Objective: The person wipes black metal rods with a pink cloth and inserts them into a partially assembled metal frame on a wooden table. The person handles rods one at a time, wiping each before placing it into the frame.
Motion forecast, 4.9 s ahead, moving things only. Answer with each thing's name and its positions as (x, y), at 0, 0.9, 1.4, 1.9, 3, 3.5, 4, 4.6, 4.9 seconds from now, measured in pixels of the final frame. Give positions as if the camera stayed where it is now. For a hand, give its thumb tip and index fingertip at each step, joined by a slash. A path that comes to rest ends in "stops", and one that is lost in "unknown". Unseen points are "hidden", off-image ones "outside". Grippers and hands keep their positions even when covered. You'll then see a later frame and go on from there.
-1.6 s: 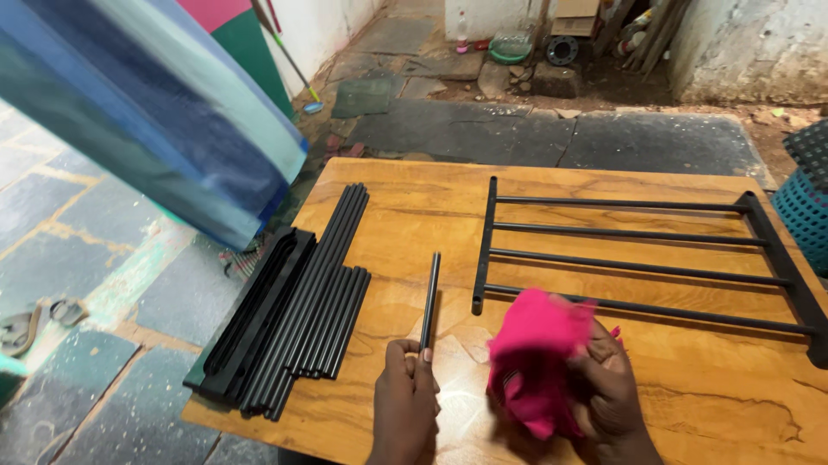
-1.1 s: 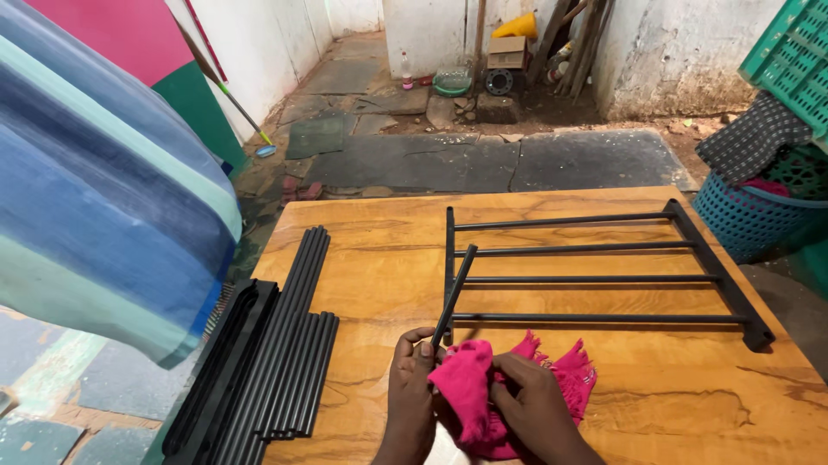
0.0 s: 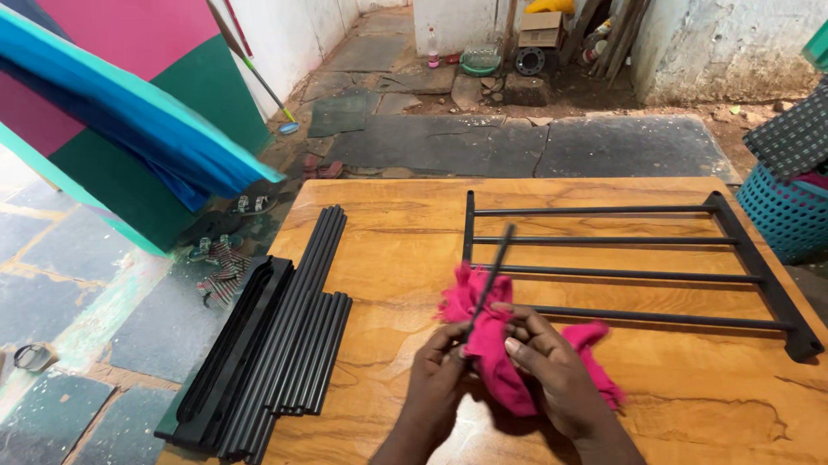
short black metal rod: (486, 291) (518, 312) (532, 329) (522, 329) (513, 310) (539, 320) (526, 321) (525, 318) (521, 324)
pink cloth: (507, 349) (517, 355) (529, 333) (555, 323) (495, 350) (498, 343) (539, 323) (494, 354) (501, 354)
left hand: (466, 345)/(473, 327) (490, 352)/(481, 322) (466, 341)/(444, 316) (429, 325)/(452, 336) (469, 341)/(481, 340) (468, 338)/(469, 340) (460, 335)/(460, 346) (469, 352)/(477, 339) (477, 359)/(479, 344)
right hand: (510, 346)/(501, 313) (490, 354)/(494, 340) (546, 332)/(543, 326) (574, 329)/(588, 310) (480, 354)/(483, 326) (513, 335)/(509, 327) (562, 322)/(559, 307) (489, 354)/(494, 342) (492, 355)/(499, 341)

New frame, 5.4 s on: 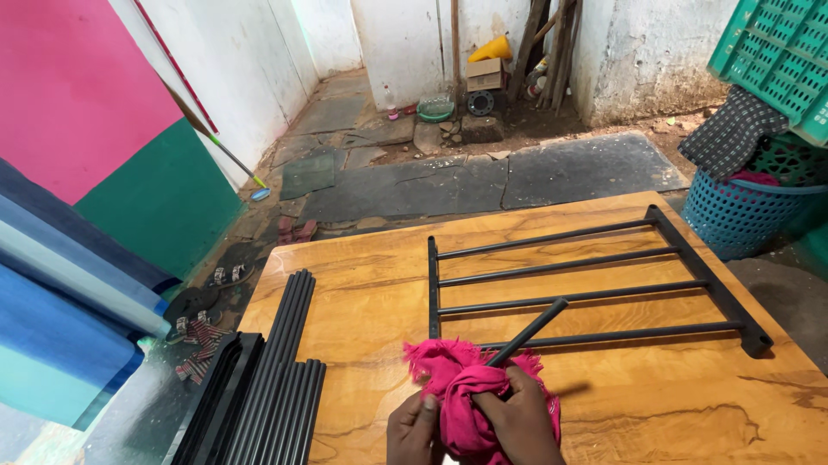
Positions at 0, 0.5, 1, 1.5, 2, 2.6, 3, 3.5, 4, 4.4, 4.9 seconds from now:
short black metal rod: (501, 355) (501, 354) (495, 364) (495, 370) (484, 374) (473, 354) (420, 368) (414, 380) (446, 362) (484, 372) (472, 379)
pink cloth: (476, 394) (476, 392) (472, 387) (495, 368) (485, 376) (471, 392) (502, 393) (493, 397) (491, 392) (488, 398) (499, 384)
left hand: (435, 401)/(443, 393) (445, 405)/(441, 391) (455, 405)/(451, 392) (433, 388)/(439, 382) (419, 381)/(425, 375) (437, 389)/(431, 371) (425, 385)/(425, 377) (426, 387)/(437, 380) (444, 387)/(442, 372) (456, 413)/(431, 372) (420, 387)/(416, 375)
right hand: (472, 390)/(475, 377) (474, 390)/(477, 375) (466, 397)/(474, 386) (513, 371)/(520, 346) (499, 382)/(499, 362) (464, 408)/(469, 368) (463, 419)/(459, 383) (473, 412)/(467, 384) (465, 409)/(468, 360) (462, 413)/(465, 388) (506, 370)/(502, 355)

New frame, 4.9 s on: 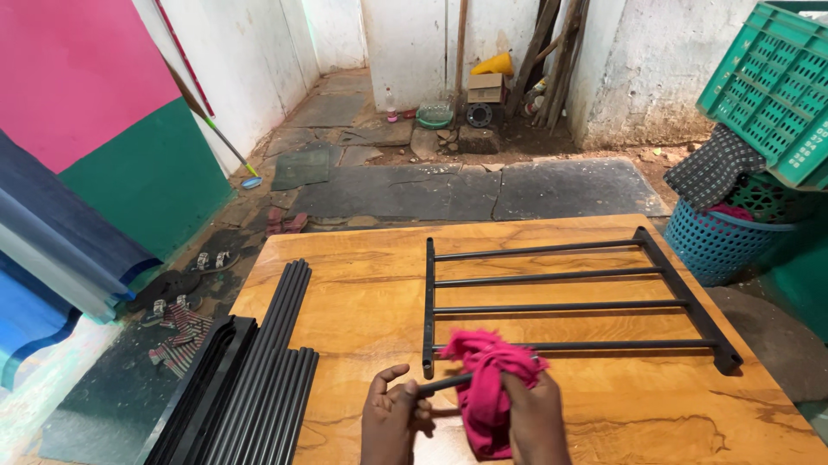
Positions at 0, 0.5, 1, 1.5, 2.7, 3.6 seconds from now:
short black metal rod: (466, 378) (483, 371) (491, 372) (481, 381) (475, 364) (423, 367)
pink cloth: (492, 385) (509, 377) (481, 398) (482, 395) (476, 407) (480, 421)
left hand: (415, 382)/(411, 371) (426, 392)/(425, 391) (428, 395)/(432, 397) (412, 383)/(428, 415) (453, 422)/(466, 406) (433, 393)/(439, 387)
right hand: (500, 372)/(497, 357) (518, 369)/(518, 349) (481, 389)/(481, 381) (486, 388)/(481, 373) (456, 414)/(461, 395) (453, 433)/(466, 417)

